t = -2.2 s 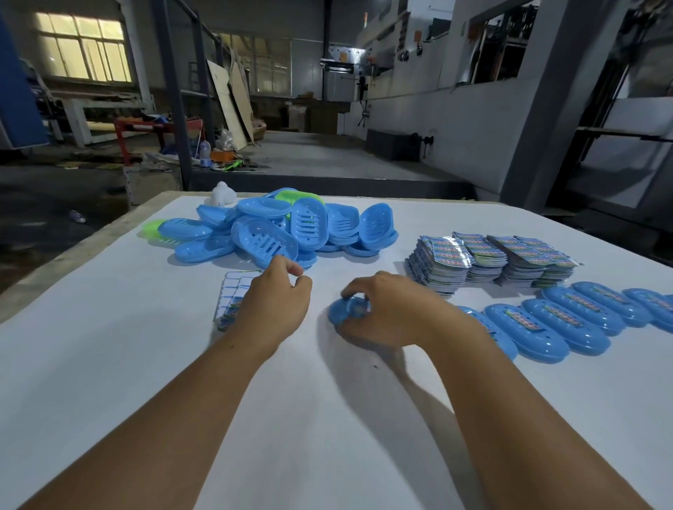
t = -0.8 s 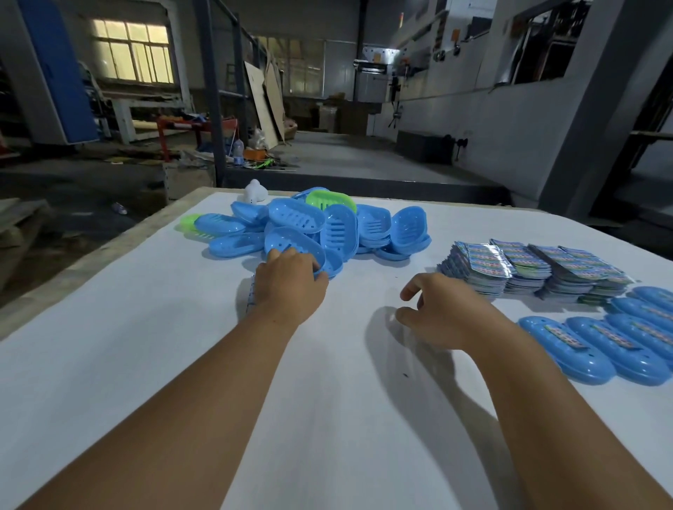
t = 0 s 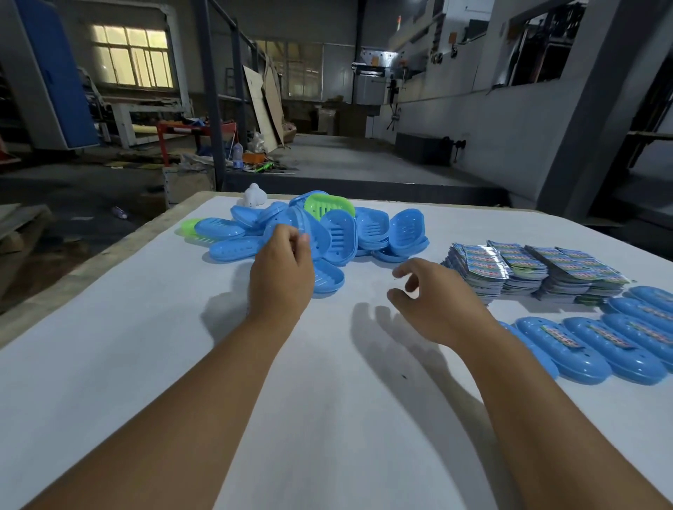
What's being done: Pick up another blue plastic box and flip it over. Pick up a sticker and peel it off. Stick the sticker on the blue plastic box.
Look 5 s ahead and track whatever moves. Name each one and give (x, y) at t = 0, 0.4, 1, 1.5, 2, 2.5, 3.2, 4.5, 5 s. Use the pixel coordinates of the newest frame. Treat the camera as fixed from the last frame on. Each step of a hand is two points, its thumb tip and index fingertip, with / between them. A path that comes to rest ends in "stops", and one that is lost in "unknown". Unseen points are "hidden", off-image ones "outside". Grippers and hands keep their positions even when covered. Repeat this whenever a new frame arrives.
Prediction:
blue plastic soap box: (296, 232) (357, 270) (361, 314) (361, 316) (348, 318) stops
colorful sticker sheet: (480, 261) (480, 261) (480, 261) (479, 256) (403, 266) (366, 293) (371, 307) (271, 307) (255, 301)
small colorful sticker: hidden hidden hidden hidden hidden (361, 262) (357, 274) (369, 276) (363, 277)
left hand: (301, 232)/(299, 243) (309, 261)/(323, 263) (357, 315)/(355, 296) (357, 313)/(353, 294) (333, 246)/(345, 273) (352, 277)/(354, 287) (349, 271)/(351, 284) (252, 286)/(233, 289) (363, 271)/(368, 281)
right hand: (391, 287)/(395, 269) (355, 287)/(363, 243) (351, 334)/(357, 295) (490, 284)/(485, 284) (384, 273)/(381, 269) (373, 264)/(389, 266) (358, 269)/(359, 278) (388, 273)/(384, 286) (373, 272)/(374, 286)

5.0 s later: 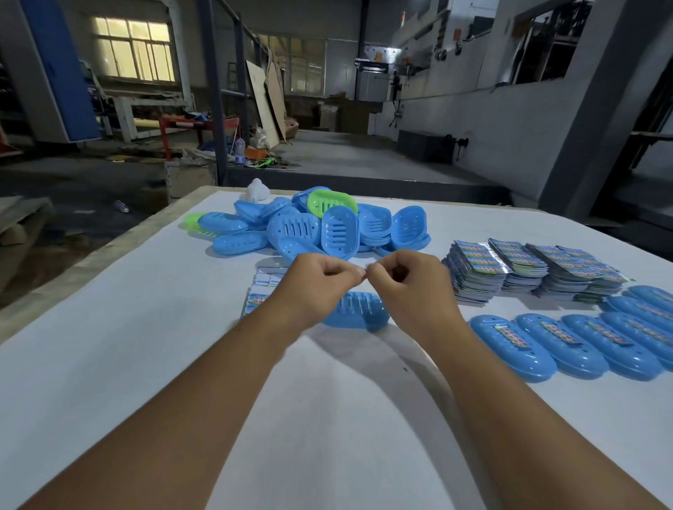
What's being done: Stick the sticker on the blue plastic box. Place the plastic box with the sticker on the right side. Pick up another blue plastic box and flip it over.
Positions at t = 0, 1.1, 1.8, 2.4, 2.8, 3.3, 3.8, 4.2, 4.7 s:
blue plastic soap box: (353, 311) (352, 314) (357, 315) (466, 357) (528, 346) stops
blue plastic soap box: (301, 249) (301, 249) (301, 249) (301, 249) (316, 260) (306, 232) (366, 248) (365, 313) (364, 312)
colorful sticker sheet: (261, 293) (261, 293) (261, 293) (261, 293) hidden hidden hidden (284, 301) (278, 301)
small colorful sticker: (365, 272) (352, 299) (355, 301) hidden hidden hidden hidden hidden hidden
left hand: (365, 267)/(370, 276) (340, 291)/(325, 307) (348, 282)/(329, 288) (327, 273)/(323, 283) (303, 271)/(315, 251) (312, 245)/(311, 246) (344, 248)/(353, 245) (290, 286)/(262, 281) (288, 299)/(256, 278)
right hand: (375, 268)/(376, 281) (360, 291)/(375, 312) (357, 291)/(377, 279) (426, 340)/(452, 335) (464, 318)/(435, 296) (414, 293)/(402, 268) (369, 263)/(375, 243) (373, 327)/(372, 299) (368, 325)/(370, 299)

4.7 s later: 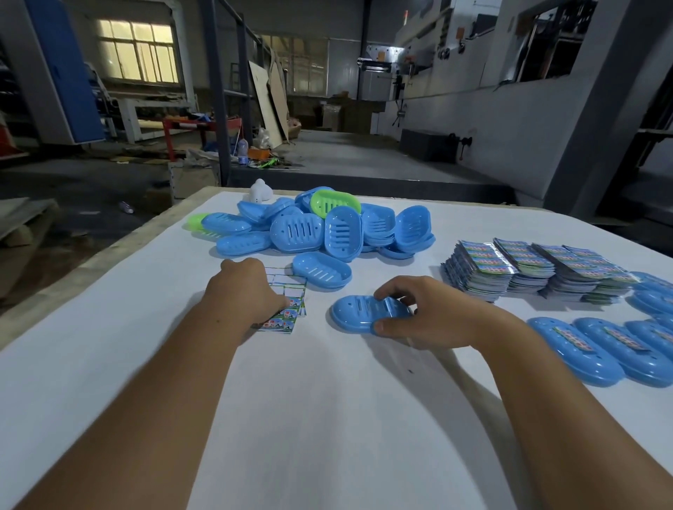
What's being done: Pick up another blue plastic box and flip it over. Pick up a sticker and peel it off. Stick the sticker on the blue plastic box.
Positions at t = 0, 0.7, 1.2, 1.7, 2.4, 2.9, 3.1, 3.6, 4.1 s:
colorful sticker sheet: (282, 302) (351, 279) (373, 279) (373, 283) (341, 278) (299, 295) (285, 298) (278, 294) (278, 294)
small colorful sticker: hidden (351, 269) (370, 267) (369, 271) (372, 269) (385, 270) (374, 280) (369, 280) (369, 269)
small colorful sticker: hidden (351, 289) (373, 287) (370, 291) (341, 283) hidden hidden hidden hidden
left hand: (291, 300)/(259, 279) (364, 270)/(359, 261) (342, 262)/(346, 280) (352, 267)/(355, 280) (316, 257)/(316, 275) (275, 265)/(265, 280) (256, 282)/(245, 285) (372, 272)/(372, 282) (368, 271)/(369, 280)
right hand: (372, 326)/(375, 300) (368, 271)/(372, 248) (385, 265)/(387, 248) (370, 267)/(380, 278) (388, 265)/(394, 288) (403, 268)/(413, 290) (392, 278)/(408, 296) (373, 275)/(386, 293) (370, 270)/(371, 288)

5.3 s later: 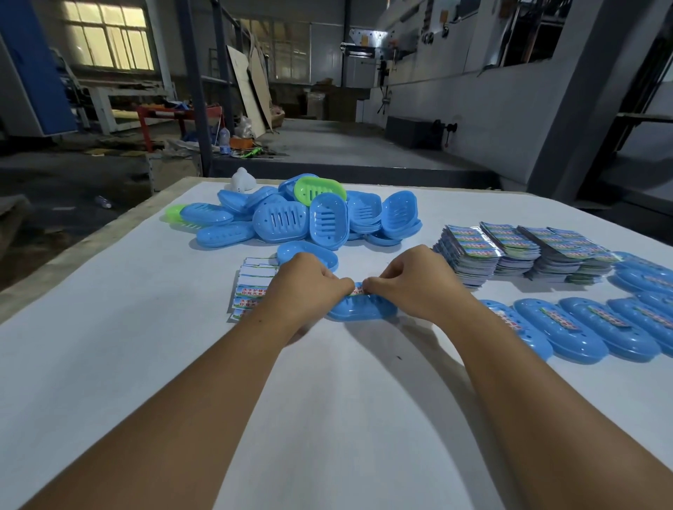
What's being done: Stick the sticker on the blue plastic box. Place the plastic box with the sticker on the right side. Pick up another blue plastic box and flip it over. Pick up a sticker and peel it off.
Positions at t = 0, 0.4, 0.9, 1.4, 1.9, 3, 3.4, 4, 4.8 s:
blue plastic soap box: (361, 305) (362, 306) (377, 311) (499, 347) (517, 334) stops
blue plastic soap box: (307, 254) (307, 254) (307, 254) (307, 254) (307, 254) (345, 274) (349, 297) stops
colorful sticker sheet: (253, 286) (253, 286) (253, 286) (253, 286) (253, 286) (253, 286) (253, 286) (258, 279) (342, 246)
small colorful sticker: (357, 289) (360, 290) hidden hidden hidden hidden (507, 325) stops
left hand: (346, 284)/(328, 300) (361, 282)/(336, 288) (319, 258)/(316, 266) (319, 271)/(316, 278) (266, 279)/(239, 264) (341, 298)/(338, 242) (351, 304)/(341, 272) (248, 274)/(235, 264) (326, 253)/(331, 268)
right hand: (363, 282)/(381, 297) (363, 284)/(385, 293) (348, 308)/(351, 283) (461, 312)/(445, 299) (416, 302)/(398, 284) (372, 244)/(378, 269) (358, 279)/(366, 285) (362, 273)/(369, 268) (353, 251)/(349, 243)

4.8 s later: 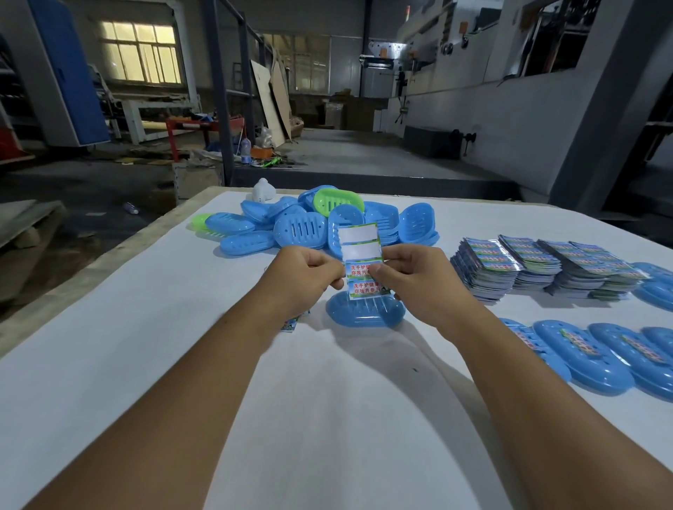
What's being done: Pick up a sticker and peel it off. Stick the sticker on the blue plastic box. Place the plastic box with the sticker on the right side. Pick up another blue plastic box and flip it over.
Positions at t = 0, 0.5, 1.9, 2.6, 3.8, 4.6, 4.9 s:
blue plastic soap box: (365, 310) (365, 310) (365, 310) (365, 310) (367, 314) (531, 364) (522, 350)
colorful sticker sheet: (362, 261) (361, 264) (274, 286) stops
small colorful sticker: (362, 270) (359, 276) (371, 273) (372, 275) (363, 298) (524, 348) hidden
left hand: (344, 264)/(349, 279) (354, 273)/(357, 284) (371, 270)/(375, 275) (365, 268)/(364, 280) (348, 273)/(340, 282) (329, 278)/(324, 284) (310, 274)/(304, 278)
right hand: (371, 263)/(366, 255) (362, 270)/(370, 294) (376, 269)/(386, 285) (382, 269)/(395, 287) (366, 290)/(372, 271) (484, 331)/(467, 319) (449, 318)/(427, 308)

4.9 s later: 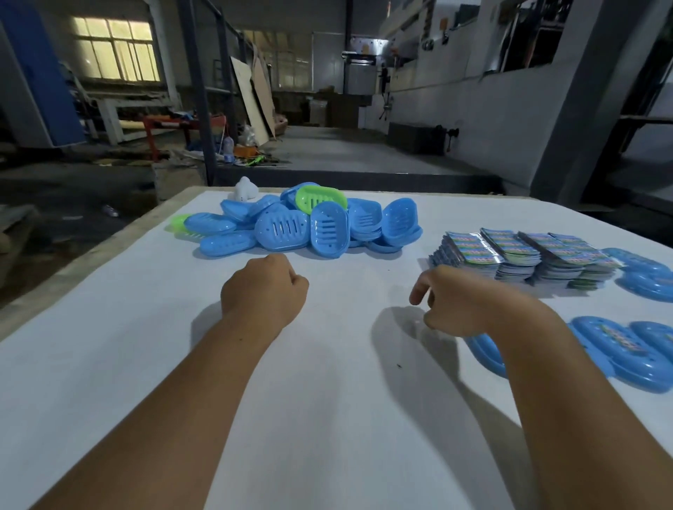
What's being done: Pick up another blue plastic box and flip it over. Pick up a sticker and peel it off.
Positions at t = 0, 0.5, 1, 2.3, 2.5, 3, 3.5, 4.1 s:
blue plastic soap box: (329, 229) (329, 226) (325, 226) (345, 298) stops
colorful sticker sheet: (252, 286) (252, 286) (252, 286) (263, 291) (258, 290) (283, 254) (336, 252) (337, 251)
left hand: (292, 272)/(286, 276) (318, 255)/(328, 237) (325, 236)/(331, 235) (265, 293)/(239, 283) (260, 292)/(233, 282) (275, 251)/(270, 255) (316, 265)/(322, 278) (332, 267)/(335, 282)
right hand: (433, 311)/(411, 303) (379, 292)/(374, 284) (377, 283)/(373, 275) (348, 303)/(357, 275) (348, 304)/(356, 276) (350, 276)/(355, 256) (351, 263)/(356, 256) (332, 269)/(338, 287)

